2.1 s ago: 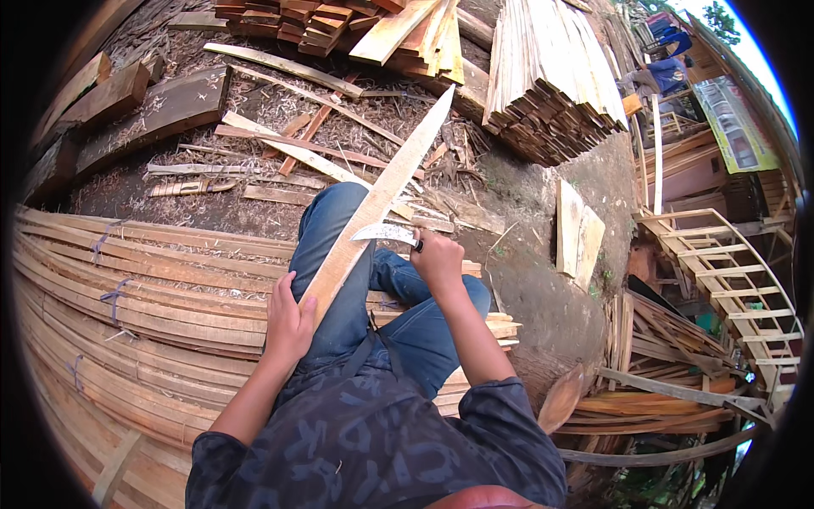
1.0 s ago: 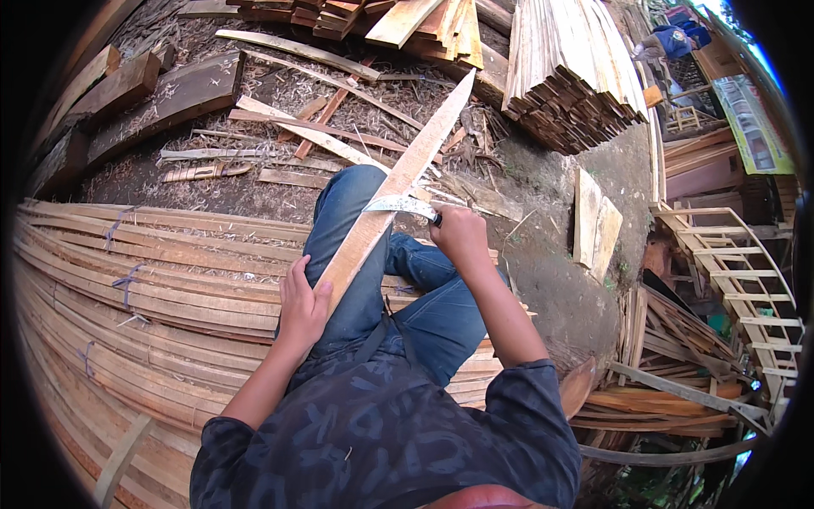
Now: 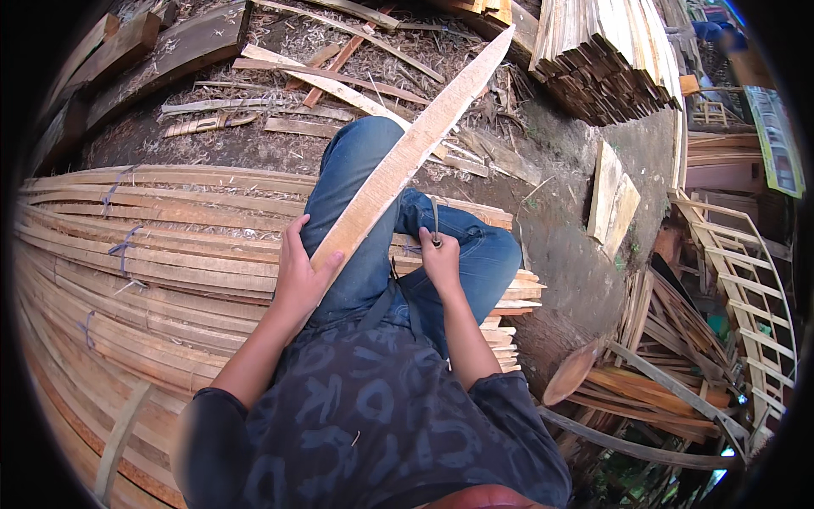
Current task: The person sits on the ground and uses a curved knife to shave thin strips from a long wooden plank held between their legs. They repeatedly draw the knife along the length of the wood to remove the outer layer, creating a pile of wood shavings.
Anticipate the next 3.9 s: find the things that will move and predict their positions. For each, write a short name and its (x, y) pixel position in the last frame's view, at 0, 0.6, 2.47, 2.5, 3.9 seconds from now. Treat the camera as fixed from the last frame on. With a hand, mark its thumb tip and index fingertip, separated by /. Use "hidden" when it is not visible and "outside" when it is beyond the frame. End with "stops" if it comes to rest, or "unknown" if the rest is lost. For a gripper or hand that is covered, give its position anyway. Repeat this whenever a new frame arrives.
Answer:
long pointed wooden plank: (402, 162) (400, 160) (402, 145) (404, 147) (406, 132)
curved knife with wooden handle: (435, 223) (452, 153) (512, 82) (538, 88) (468, 105)
left hand: (337, 252)/(305, 218) (345, 253)/(306, 217) (334, 250)/(302, 217) (335, 250)/(302, 217) (354, 220)/(314, 180)
right hand: (421, 228)/(423, 247) (486, 157)/(493, 158) (520, 112)/(523, 117) (532, 114)/(534, 120) (488, 122)/(498, 127)

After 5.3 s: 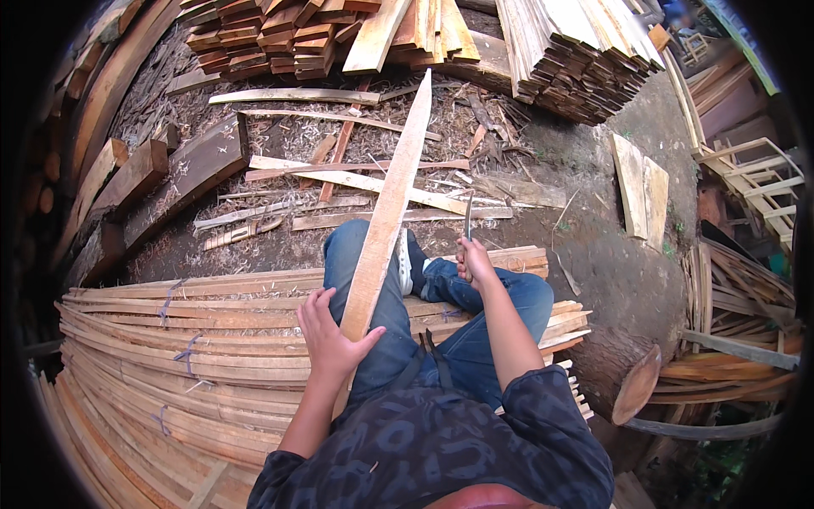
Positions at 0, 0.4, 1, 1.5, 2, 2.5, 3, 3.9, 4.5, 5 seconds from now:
long pointed wooden plank: (387, 214) (384, 220) (389, 240) (400, 241) (407, 243) (404, 235) (401, 235) (398, 244) (396, 253) (395, 254)
curved knife with wooden handle: (468, 227) (463, 265) (445, 201) (461, 163) (468, 149) (532, 153) (464, 140) (467, 216) (431, 252) (438, 274)
left hand: (379, 328)/(332, 289) (359, 334)/(344, 311) (368, 325)/(356, 316) (373, 327)/(357, 327) (374, 330)/(360, 334) (370, 328)/(356, 332) stops
right hand: (463, 236)/(458, 242) (460, 273)/(456, 284) (456, 236)/(461, 235) (470, 191)/(484, 195) (486, 172)/(504, 174) (541, 175)/(550, 187) (486, 152)/(500, 160) (436, 272)/(469, 250) (402, 313)/(441, 285) (394, 331)/(425, 339)

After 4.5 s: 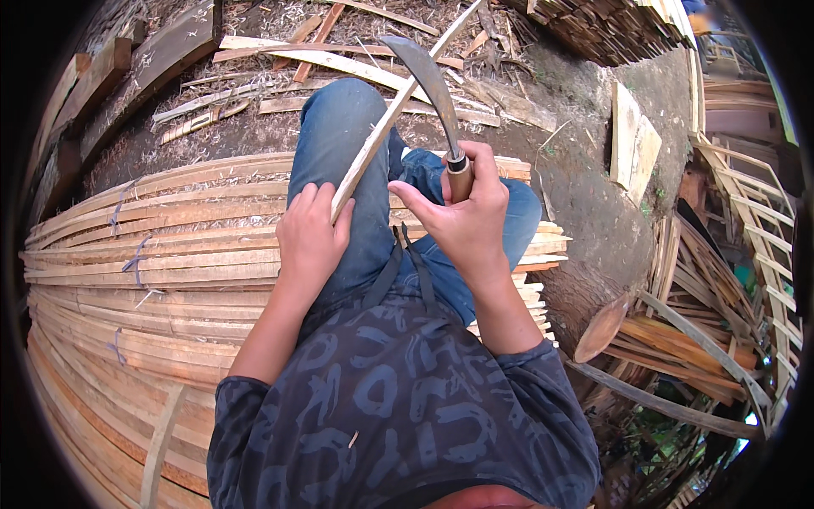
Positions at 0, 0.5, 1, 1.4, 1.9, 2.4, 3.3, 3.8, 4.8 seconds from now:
curved knife with wooden handle: (445, 112) (453, 137) (426, 202) (383, 204) (370, 149) (424, 103) (437, 81) (461, 51) (492, 21)
right hand: (395, 184)/(451, 153) (384, 205)/(423, 220) (364, 234)/(418, 225) (360, 234)/(414, 221) (384, 192)/(417, 191) (443, 119)/(465, 131) (459, 115)/(466, 104) (482, 75)/(493, 71) (512, 43)/(522, 44)

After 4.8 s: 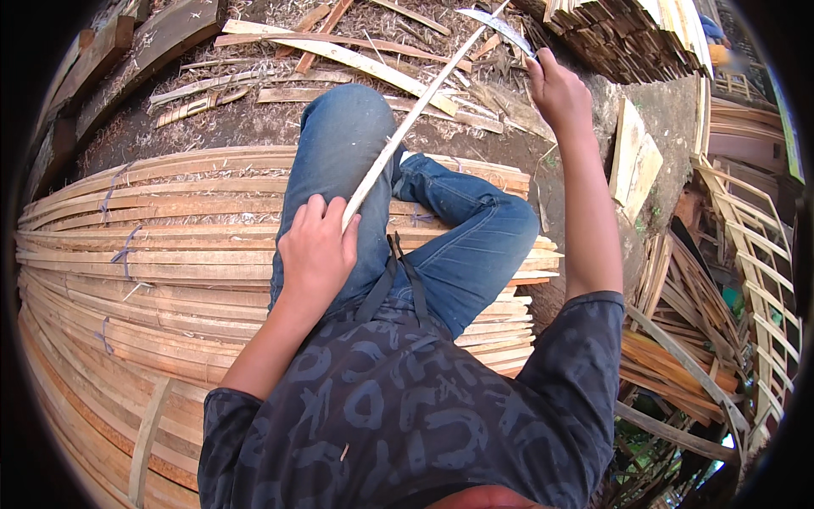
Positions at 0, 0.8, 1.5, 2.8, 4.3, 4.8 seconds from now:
curved knife with wooden handle: (511, 34) (557, 82) (504, 29) (445, 126) (513, 112) (474, 118)
right hand: (529, 60)/(540, 61) (567, 104)/(567, 112) (523, 52)/(534, 53) (467, 158)/(475, 156) (523, 152)/(531, 154) (498, 140)/(515, 136)

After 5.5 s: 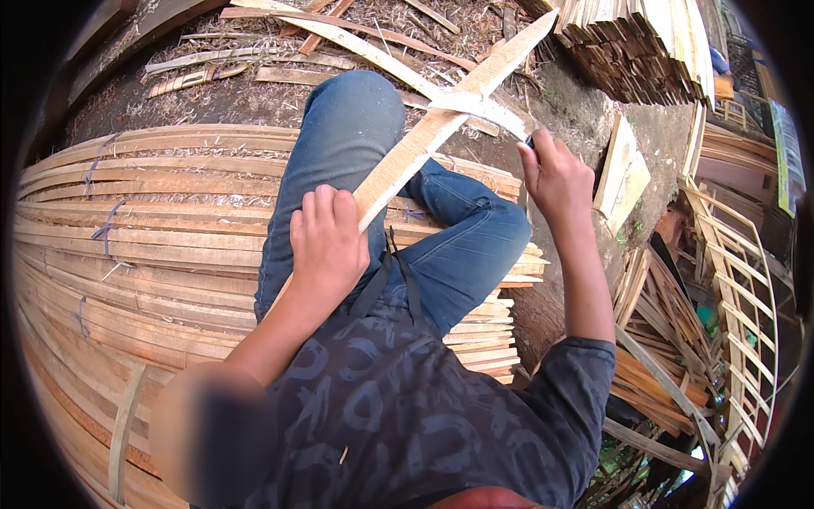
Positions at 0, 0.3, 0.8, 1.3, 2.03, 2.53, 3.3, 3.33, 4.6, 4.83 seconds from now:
long pointed wooden plank: (435, 129) (437, 129) (434, 130) (413, 137) (414, 126) (415, 112) (400, 117) stops
curved knife with wooden handle: (496, 112) (482, 125) (548, 71) (517, 149) (469, 105) (513, 94) (403, 123) (401, 123) (508, 109) (513, 65)
left hand: (355, 227)/(347, 207) (355, 226)/(347, 206) (354, 229)/(345, 214) (353, 210)/(333, 207) (354, 205)/(337, 201) (350, 203)/(330, 196) stops
right hand: (527, 139)/(543, 145) (513, 150)/(528, 155) (560, 107)/(570, 120) (510, 175)/(498, 183) (480, 134)/(495, 139) (516, 120)/(519, 130) (419, 157)/(434, 151) (431, 148)/(445, 146) (497, 137)/(485, 143) (503, 101)/(505, 109)

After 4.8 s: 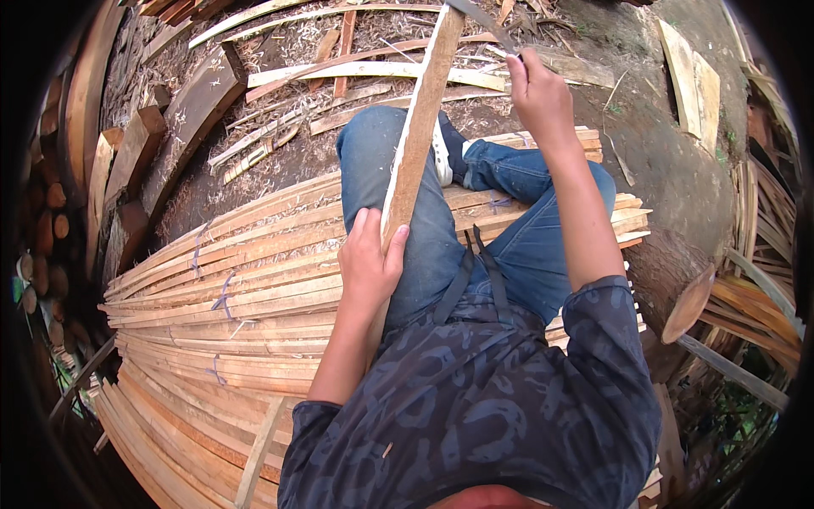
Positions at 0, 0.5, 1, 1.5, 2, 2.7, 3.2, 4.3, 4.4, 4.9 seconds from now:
long pointed wooden plank: (418, 130) (421, 128) (419, 128) (418, 129) (420, 122) (426, 126) (421, 124) (426, 138) (427, 140) (434, 144)
curved knife with wooden handle: (492, 28) (455, 69) (457, 67) (435, 87) (506, 67) (473, 60) (441, 78) (440, 129) (440, 128) (428, 157)
left hand: (404, 228)/(384, 227) (407, 224)/(387, 223) (408, 221)/(385, 223) (407, 223)/(385, 227) (407, 224)/(387, 228) (411, 223)/(390, 226) (408, 223)/(387, 225) (414, 220)/(393, 220) (415, 220)/(394, 220) (421, 222)/(401, 220)
right hand: (505, 68)/(515, 74) (477, 86)/(491, 82) (478, 83)/(490, 80) (461, 107)/(474, 99) (518, 94)/(521, 99) (488, 84)/(500, 85) (468, 95)/(482, 92) (460, 147)/(476, 140) (460, 150)/(475, 144) (467, 156)/(482, 154)

